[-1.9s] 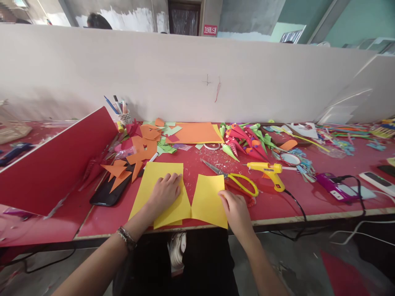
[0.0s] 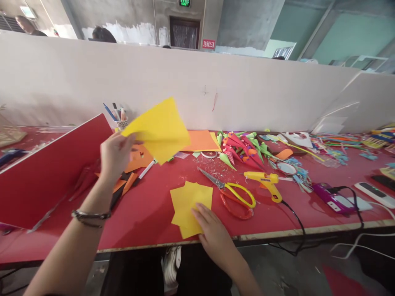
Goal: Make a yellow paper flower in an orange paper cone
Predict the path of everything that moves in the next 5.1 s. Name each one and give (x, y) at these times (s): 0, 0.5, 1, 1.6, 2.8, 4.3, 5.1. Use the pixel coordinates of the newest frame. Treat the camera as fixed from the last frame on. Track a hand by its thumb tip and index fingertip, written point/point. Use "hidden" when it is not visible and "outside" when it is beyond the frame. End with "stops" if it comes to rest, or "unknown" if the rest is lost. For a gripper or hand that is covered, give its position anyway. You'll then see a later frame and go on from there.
large yellow paper sheet: (158, 132) (193, 149) (193, 154) stops
small yellow paper sheet: (182, 207) (179, 202) (163, 211) (164, 204) (154, 193) stops
yellow origami paper sheet: (194, 206) (191, 205) (174, 201) (185, 204) stops
left hand: (138, 137)/(141, 140) (177, 160)/(182, 151) (154, 210)/(160, 197) (164, 225)/(164, 200) (181, 219)/(181, 193) (180, 232)/(180, 199) (175, 237)/(182, 209)
right hand: (207, 233)/(191, 210) (196, 231)/(187, 214) (188, 218)/(172, 213) (207, 213)/(187, 210) (182, 205)/(186, 203) (184, 199)/(188, 202) (187, 209)/(184, 206)

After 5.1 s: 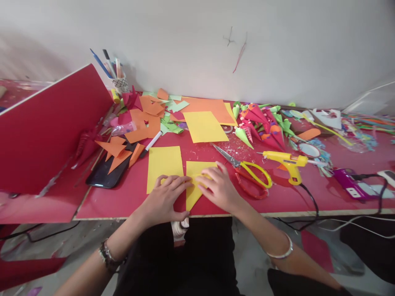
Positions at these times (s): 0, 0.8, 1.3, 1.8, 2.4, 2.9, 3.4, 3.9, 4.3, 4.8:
yellow origami paper sheet: (197, 180) (199, 180) (203, 173) (203, 184) (202, 197) (198, 200) (198, 191) stops
left hand: (188, 211)/(194, 186) (185, 212)/(194, 186) (193, 220)/(200, 184) (203, 222)/(206, 193) (196, 217)/(207, 200) (183, 215)/(191, 203) (184, 199)/(177, 201) (179, 196)/(172, 201) (174, 200)/(186, 193) (165, 211)/(181, 205)
right hand: (200, 186)/(196, 183) (225, 185)/(215, 179) (208, 201)/(204, 183) (206, 222)/(200, 201) (208, 215)/(201, 204) (210, 210)/(198, 205) (202, 199)/(202, 198) (204, 196)/(208, 201) (204, 196)/(206, 199) (204, 196)/(207, 198)

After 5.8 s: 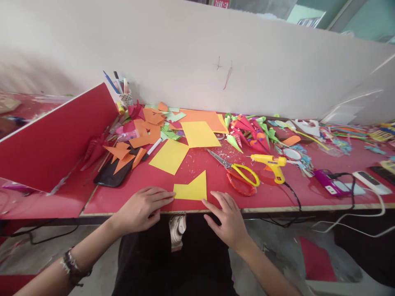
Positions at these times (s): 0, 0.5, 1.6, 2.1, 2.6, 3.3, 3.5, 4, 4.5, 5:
yellow origami paper sheet: (193, 189) (192, 190) (196, 183) (195, 184) (194, 185) (196, 186) (197, 186) (196, 187) (185, 182) (191, 188)
narrow yellow paper strip: hidden hidden (208, 182) (206, 183) (207, 184) (213, 181) (225, 181) (206, 167) (154, 126) (160, 134)
left hand: (156, 208)/(176, 200) (157, 211)/(177, 200) (188, 185)/(191, 179) (191, 184)/(193, 173) (193, 183)/(194, 172) (192, 183)/(194, 171) (192, 183)/(194, 171) (198, 173)/(194, 182) (152, 127)/(147, 122) (176, 209)/(195, 181)
right hand: (207, 214)/(202, 200) (197, 199)/(194, 179) (205, 170)/(198, 175) (203, 172)/(199, 171) (208, 173)/(203, 174) (215, 182)/(211, 177) (228, 180)/(224, 176) (208, 170)/(205, 164) (195, 188)/(193, 170) (203, 184)/(194, 187)

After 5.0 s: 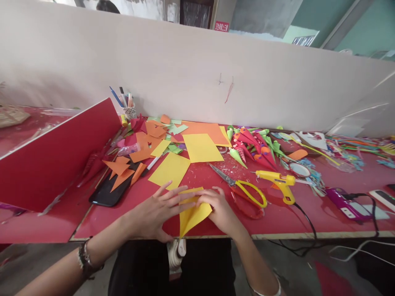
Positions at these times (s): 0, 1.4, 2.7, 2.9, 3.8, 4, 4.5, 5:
yellow origami paper sheet: (193, 210) (191, 208) (190, 208) (191, 208) (192, 208) (192, 208) (186, 210) (190, 194)
left hand: (176, 236)/(197, 203) (175, 212)/(167, 219) (156, 222)/(181, 219) (156, 222)/(181, 219) (142, 224)/(168, 221) (164, 226)/(174, 207) (179, 220)/(181, 213) (176, 211)/(183, 203)
right hand: (206, 206)/(196, 209) (203, 209)/(208, 218) (200, 215)/(195, 209) (188, 233)/(183, 219) (223, 227)/(218, 212) (206, 221)/(208, 200) (203, 213)/(196, 212) (203, 207)/(198, 203)

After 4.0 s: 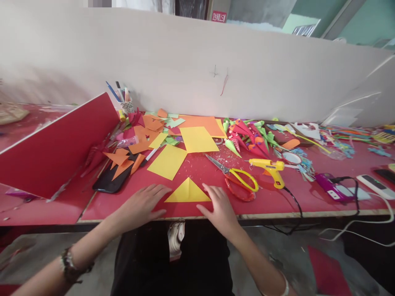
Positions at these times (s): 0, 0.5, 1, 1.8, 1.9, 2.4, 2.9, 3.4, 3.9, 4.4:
yellow origami paper sheet: (188, 192) (182, 194) (185, 179) (186, 175) (186, 174) (188, 173) (188, 179) (187, 181) stops
left hand: (162, 209)/(171, 192) (176, 204)/(178, 197) (172, 194)/(179, 188) (176, 186)/(176, 184) (177, 185)/(177, 183) (183, 182)/(183, 187) (183, 187)/(184, 189) (184, 189)/(184, 192) stops
right hand: (201, 203)/(202, 185) (198, 197)/(191, 195) (197, 190)/(192, 186) (196, 180)/(199, 169) (195, 181)/(196, 174) (192, 180)/(189, 182) (187, 187)/(185, 186) (188, 189)/(185, 188) stops

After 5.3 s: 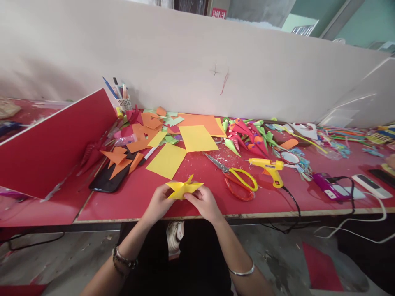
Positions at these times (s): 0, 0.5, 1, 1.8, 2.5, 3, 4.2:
yellow origami paper sheet: (184, 188) (185, 186) (186, 185) (182, 188) (183, 191) (183, 192) (181, 200)
left hand: (183, 190)/(184, 190) (183, 193)/(187, 192) (186, 189)/(186, 197) (184, 191)/(186, 196) (184, 190)/(182, 195) (184, 190)/(181, 174) (186, 195)/(187, 203)
right hand: (186, 194)/(184, 187) (188, 190)/(189, 186) (191, 188)/(193, 190) (191, 189)/(192, 192) (190, 188)/(191, 190) (188, 190)/(187, 190) (187, 195)/(190, 208)

